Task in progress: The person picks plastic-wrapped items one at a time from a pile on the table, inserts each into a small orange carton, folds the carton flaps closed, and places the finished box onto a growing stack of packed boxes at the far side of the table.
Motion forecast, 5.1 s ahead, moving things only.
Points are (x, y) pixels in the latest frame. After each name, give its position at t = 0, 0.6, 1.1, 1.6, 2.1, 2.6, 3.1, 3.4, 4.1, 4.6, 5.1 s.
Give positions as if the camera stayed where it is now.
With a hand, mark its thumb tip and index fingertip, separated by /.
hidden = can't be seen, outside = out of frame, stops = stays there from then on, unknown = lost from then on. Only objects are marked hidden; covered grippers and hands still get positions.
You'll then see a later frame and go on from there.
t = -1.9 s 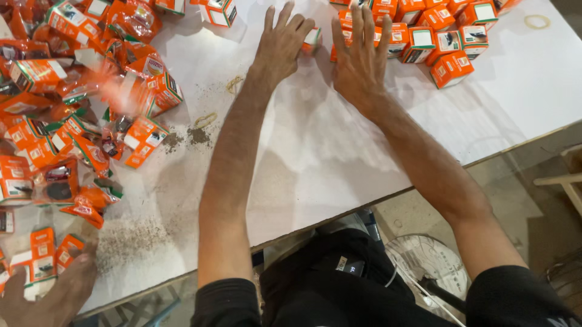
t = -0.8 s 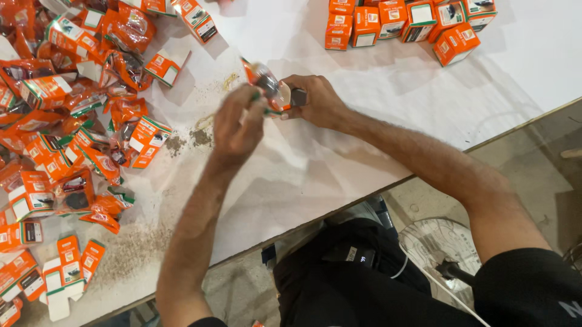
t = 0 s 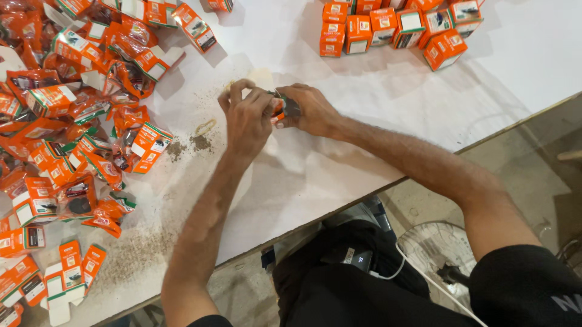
small orange carton: (280, 107) (272, 108) (272, 108) (274, 106) (273, 106) (305, 6) stops
small orange carton: (195, 27) (195, 27) (195, 27) (195, 27) (195, 27) (211, 12) (271, 89) (269, 93) (288, 105) (280, 107) (270, 110)
orange plastic-wrapped item: hidden hidden hidden hidden hidden (132, 79) (132, 79) (158, 77) (274, 101) (276, 105) hidden
left hand: (275, 103)/(272, 106) (264, 92)/(264, 85) (268, 98)/(266, 93) (272, 113)/(272, 101) (271, 118)/(274, 110) (227, 23)/(208, 18) (143, 86)/(96, 79) (197, 81)/(168, 68) (273, 109)/(267, 111) (270, 103)/(266, 102) (264, 108)/(264, 97)
right hand: (278, 130)/(276, 95) (279, 122)/(277, 90) (280, 122)/(271, 99) (279, 120)/(283, 88) (275, 123)/(262, 87) (283, 104)/(279, 68) (283, 112)/(278, 62) (278, 111)/(274, 78) (278, 124)/(277, 101) (276, 127)/(276, 98) (283, 126)/(270, 101)

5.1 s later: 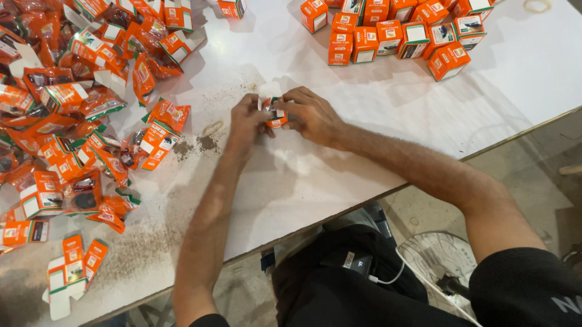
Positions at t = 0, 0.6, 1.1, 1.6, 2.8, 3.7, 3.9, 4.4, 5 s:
small orange carton: (276, 114) (279, 112) (282, 116) (317, 39) stops
small orange carton: (157, 145) (157, 145) (157, 145) (178, 136) (285, 120) (272, 121) (274, 123) (278, 118) (274, 100)
orange plastic-wrapped item: (169, 115) (169, 115) (169, 115) (169, 115) (270, 116) hidden hidden hidden hidden
left hand: (269, 112)/(270, 101) (283, 129)/(280, 112) (282, 127)/(282, 116) (188, 134)/(173, 126) (274, 128)/(270, 108) (263, 119)/(262, 118) (266, 113)/(267, 111) (274, 128)/(271, 116) (266, 114)/(260, 96)
right hand: (287, 130)/(276, 105) (283, 126)/(289, 95) (292, 127)/(285, 114) (278, 134)/(270, 100) (277, 141)/(274, 110) (282, 133)/(270, 111) (281, 135)/(275, 110) (279, 134)/(287, 106) (279, 117)/(266, 86)

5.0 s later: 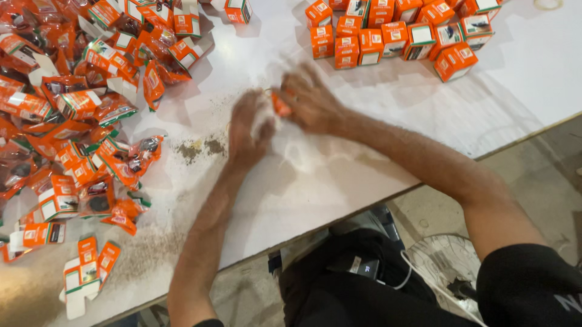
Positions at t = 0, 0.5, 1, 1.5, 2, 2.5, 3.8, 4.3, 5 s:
small orange carton: (280, 104) (331, 28) stops
small orange carton: (237, 10) (255, 21) (277, 94) (280, 118) (291, 119) (280, 119) (281, 114) (281, 118) (315, 43)
orange plastic-wrapped item: (153, 85) (153, 85) (157, 80) (227, 111) (277, 114) hidden hidden hidden hidden
left hand: (272, 117)/(267, 100) (271, 33)/(257, 11) (184, 90)/(152, 65) (240, 111)/(230, 104) (275, 123)/(274, 110) (275, 106)/(272, 104) (276, 125)/(277, 115) (278, 128)/(273, 122) (199, 57)/(169, 27)
right hand: (285, 120)/(273, 90) (300, 85)/(294, 48) (289, 109)/(285, 69) (289, 135)/(280, 107) (283, 136)/(279, 108) (286, 131)/(281, 95) (283, 128)/(289, 103) (286, 129)/(281, 110) (298, 99)/(294, 65)

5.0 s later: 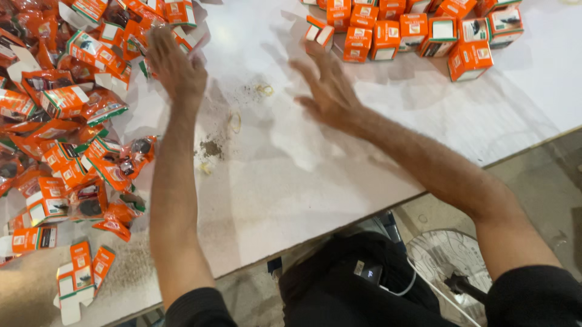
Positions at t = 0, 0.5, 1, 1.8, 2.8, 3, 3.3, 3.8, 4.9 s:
small orange carton: (318, 35) (318, 35) (318, 35) (318, 35) (318, 35) (318, 35) (318, 35) (318, 35) (268, 121)
small orange carton: (182, 41) (278, 87) (278, 110) (287, 118) (270, 122) (270, 121) (275, 121) (279, 124) (337, 21)
orange plastic-wrapped item: (163, 70) (163, 70) (187, 116) (277, 118) hidden hidden hidden hidden hidden
left hand: (194, 49)/(161, 16) (228, 86)/(220, 49) (182, 115)/(182, 104) (269, 119)/(269, 107) (265, 112)/(265, 105) (259, 117)/(264, 104) (271, 125)/(268, 119) (270, 135)/(271, 134) (279, 133)/(263, 109)
right hand: (299, 96)/(296, 61) (278, 107)/(282, 70) (285, 128)/(278, 92) (281, 136)/(275, 99) (289, 131)/(267, 106) (288, 130)/(279, 112) (285, 131)/(282, 107) (277, 138)/(265, 95) (275, 117)/(270, 103)

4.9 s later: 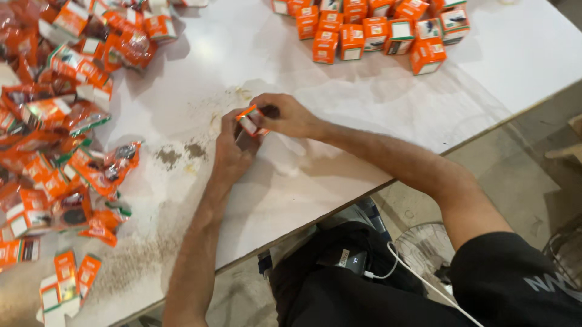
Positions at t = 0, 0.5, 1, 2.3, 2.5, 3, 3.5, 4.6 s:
small orange carton: (251, 123) (258, 124) (266, 125) (267, 131) (268, 125) hidden hidden hidden
left hand: (262, 134)/(245, 112) (248, 123)/(252, 113) (260, 134)/(259, 127) (257, 149)/(260, 136) (266, 140)/(263, 129) (83, 184)/(23, 193) (0, 106)/outside (187, 131)/(160, 115)
right hand: (257, 119)/(252, 106) (267, 131)/(258, 113) (268, 141)/(260, 121) (268, 141)/(262, 124) (272, 138)/(262, 128) (280, 99)/(277, 70) (278, 140)/(266, 109) (250, 157)/(223, 130)

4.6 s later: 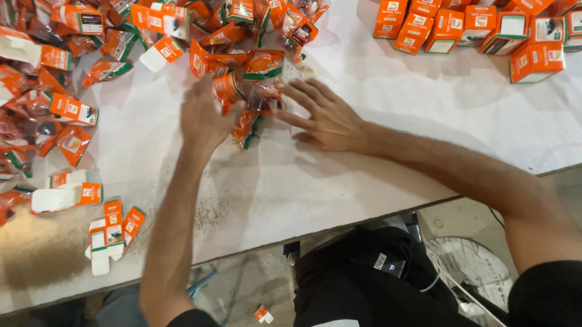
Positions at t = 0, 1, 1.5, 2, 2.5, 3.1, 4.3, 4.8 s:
small orange carton: (227, 89) (318, 104) (328, 108) (325, 104) (324, 104) (316, 104) (320, 104) (321, 105)
orange plastic-wrapped item: (265, 96) (268, 95) (315, 105) (317, 98) (316, 99) hidden hidden hidden
left hand: (236, 102)/(213, 81) (271, 102)/(269, 82) (308, 115)/(305, 103) (320, 97)/(319, 95) (314, 98)/(313, 89) (314, 94)/(312, 90) (318, 116)/(317, 95) (318, 120)/(322, 112)
right hand: (295, 140)/(276, 109) (317, 120)/(326, 84) (318, 128)/(322, 101) (318, 125)/(322, 97) (319, 126)/(320, 95) (321, 121)/(325, 82) (324, 118)/(331, 94) (325, 120)/(322, 93)

